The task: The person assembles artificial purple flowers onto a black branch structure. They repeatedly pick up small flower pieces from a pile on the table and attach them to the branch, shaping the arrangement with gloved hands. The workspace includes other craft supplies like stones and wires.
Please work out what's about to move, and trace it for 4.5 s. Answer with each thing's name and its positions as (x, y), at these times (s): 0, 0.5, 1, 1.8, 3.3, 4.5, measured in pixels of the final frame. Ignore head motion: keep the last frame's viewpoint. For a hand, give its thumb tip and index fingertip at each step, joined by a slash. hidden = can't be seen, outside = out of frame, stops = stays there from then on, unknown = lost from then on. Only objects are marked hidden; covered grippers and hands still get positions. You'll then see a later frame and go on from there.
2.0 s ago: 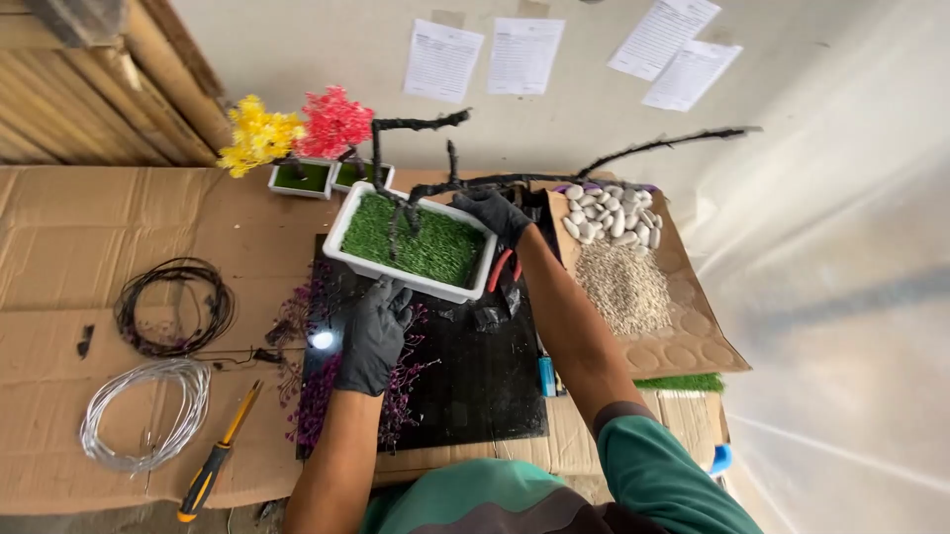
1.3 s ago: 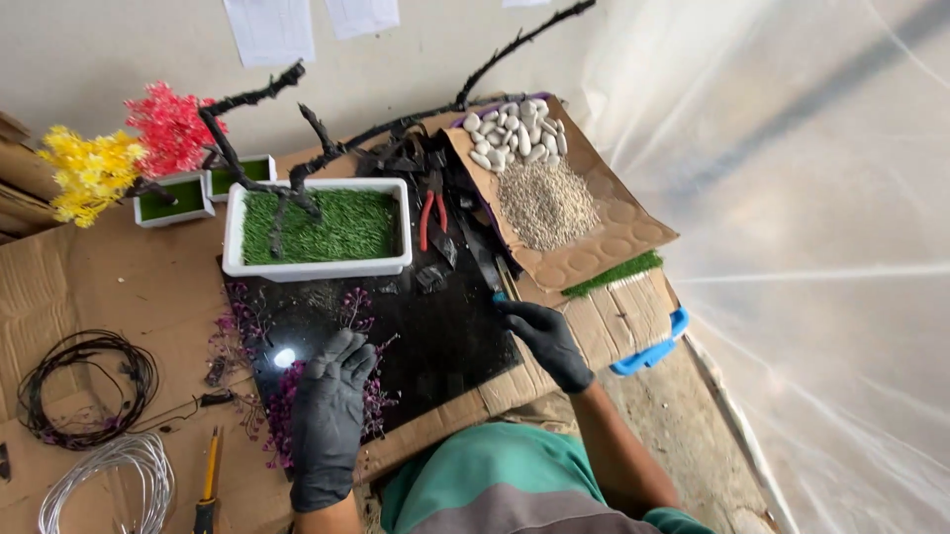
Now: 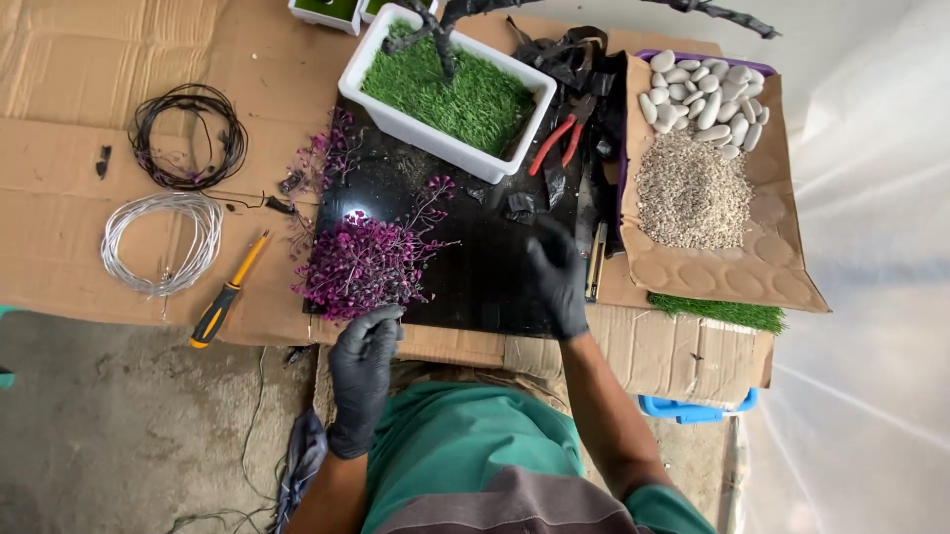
purple flower sprig: hidden hidden hidden hidden (472, 227) (553, 296)
pile of purple flower sprigs: (364, 264) (364, 264) (364, 264) (395, 234) (365, 235) (410, 225)
left hand: (386, 318)/(396, 304) (337, 318)/(342, 301) (342, 315)/(269, 283) (377, 271)/(343, 222) (406, 274)/(396, 255) (515, 307)/(514, 304)
right hand: (528, 237)/(538, 218) (507, 123)/(512, 123) (533, 148)/(551, 138) (456, 227)/(459, 221) (467, 252)/(469, 252) (505, 310)/(512, 301)

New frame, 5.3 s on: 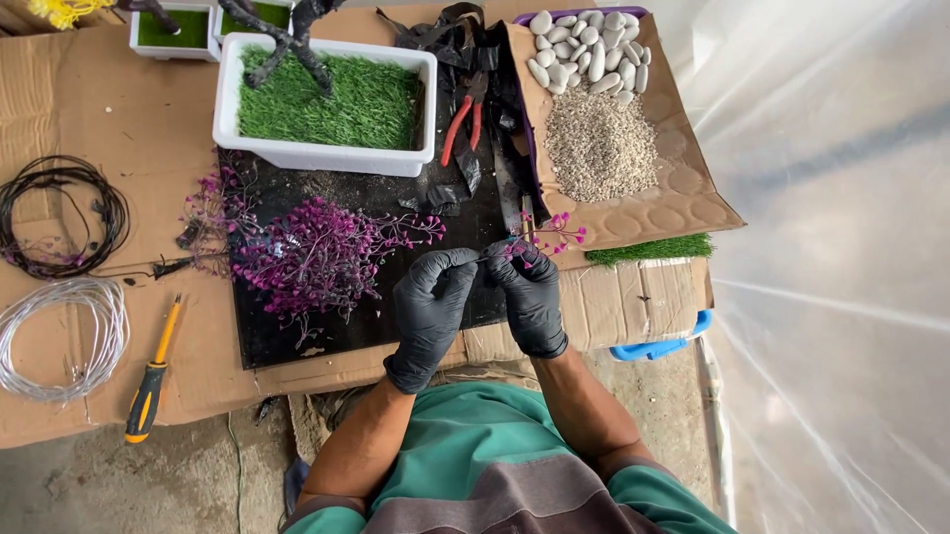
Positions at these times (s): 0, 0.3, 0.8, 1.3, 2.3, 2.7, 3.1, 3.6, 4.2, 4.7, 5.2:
purple flower sprig: (546, 236) (570, 214) (758, 139) outside outside outside outside outside outside outside outside
left hand: (474, 258)/(470, 251) (496, 221)/(499, 219) (619, 159)/(628, 137) outside outside outside outside outside outside outside (632, 26)/outside
right hand: (484, 251)/(486, 251) (503, 227)/(515, 211) (607, 152)/(595, 161) outside outside outside outside outside outside outside (659, 52)/(672, 33)

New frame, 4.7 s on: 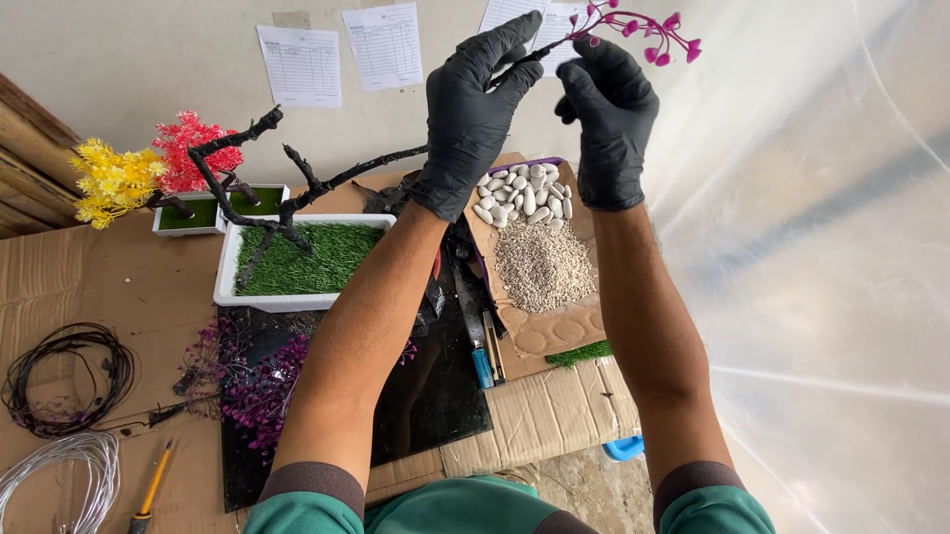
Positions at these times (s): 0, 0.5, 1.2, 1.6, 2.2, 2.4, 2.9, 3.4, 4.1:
purple flower sprig: (408, 352) (408, 352) (408, 352) (376, 364) (404, 358) (418, 361) (423, 363) (430, 361) (420, 396)
pile of purple flower sprigs: (267, 389) (267, 389) (267, 389) (267, 389) (291, 392) stops
left hand: (536, 66)/(529, 16) (487, 228)/(483, 192) (339, 456)/(332, 439) (366, 444)/(358, 425) (273, 415)/(250, 409) (249, 403)/(230, 403) (182, 366)/(177, 360) (297, 412)/(290, 401) (370, 390)/(364, 380)
right hand: (566, 69)/(581, 47) (538, 219)/(547, 204) (417, 401)/(415, 393) (386, 369)/(383, 352) (407, 380)/(409, 373) (419, 382)/(425, 372) (432, 389)/(432, 371) (433, 386)/(442, 361) (425, 408)/(424, 392)

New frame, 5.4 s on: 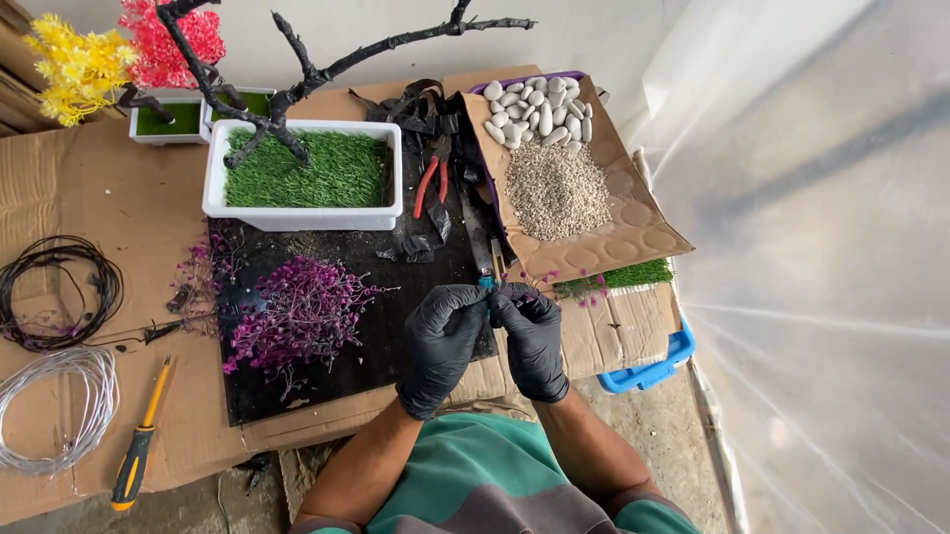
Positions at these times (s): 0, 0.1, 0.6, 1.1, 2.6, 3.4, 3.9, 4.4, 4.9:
purple flower sprig: (564, 286) (576, 292) (636, 201) (644, 75) (593, 116) (459, 104) outside outside outside
left hand: (485, 298)/(483, 292) (493, 288)/(491, 282) (559, 184)/(554, 175) (567, 74)/(558, 62) (551, 100)/(541, 78) (503, 120)/(500, 95) outside outside outside
right hand: (489, 293)/(490, 306) (496, 281)/(496, 293) (554, 181)/(568, 168) (562, 77)/(560, 89) (545, 90)/(556, 83) (529, 97)/(553, 92) outside outside outside

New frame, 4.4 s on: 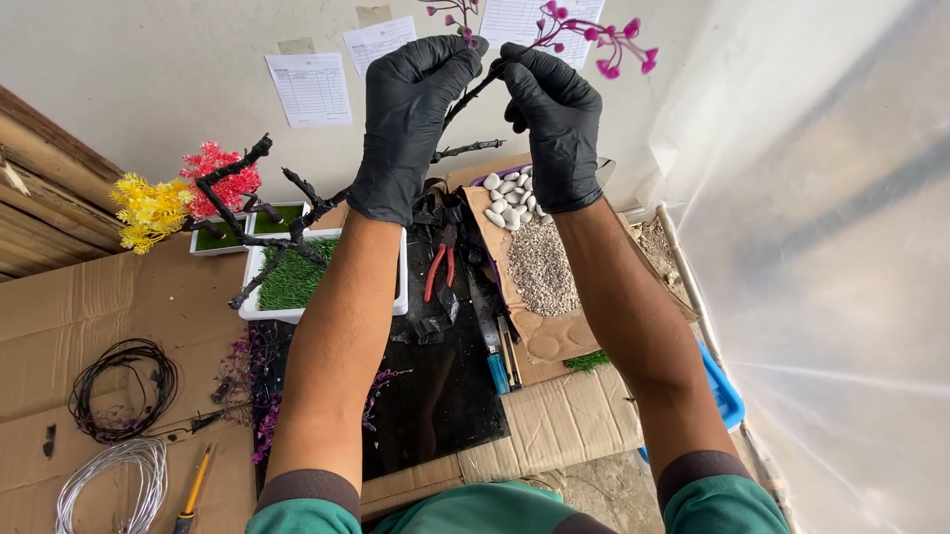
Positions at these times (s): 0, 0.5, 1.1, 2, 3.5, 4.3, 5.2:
purple flower sprig: (454, 13) (467, 18) (473, 19) (485, 27) (470, 29) (562, 56) (559, 49)
right hand: (511, 71)/(508, 49) (514, 72)/(512, 57) (498, 70)/(504, 57) (485, 75)/(483, 73) (479, 63)/(477, 64) (480, 65)/(479, 72) (481, 71)/(489, 62)

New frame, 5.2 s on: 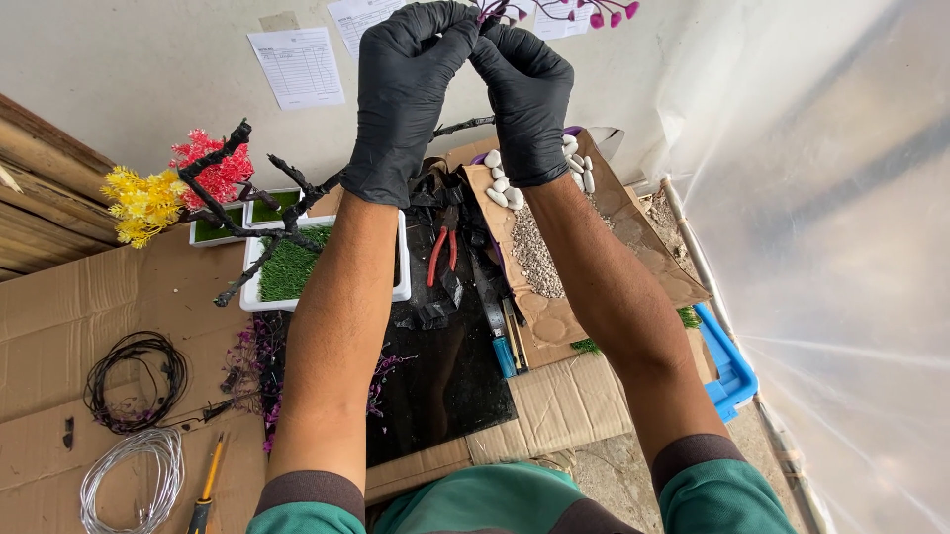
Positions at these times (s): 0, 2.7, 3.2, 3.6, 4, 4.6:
purple flower sprig: (557, 10) (464, 59) (507, 47) (510, 49) (506, 57) (508, 60)
left hand: (473, 23)/(482, 17) (474, 40)/(455, 10) unknown
right hand: (472, 40)/(481, 30) (476, 52)/(481, 43) (460, 49)/(466, 44) (463, 50)/(470, 62) (499, 34)/(493, 33) (497, 41)/(495, 41)

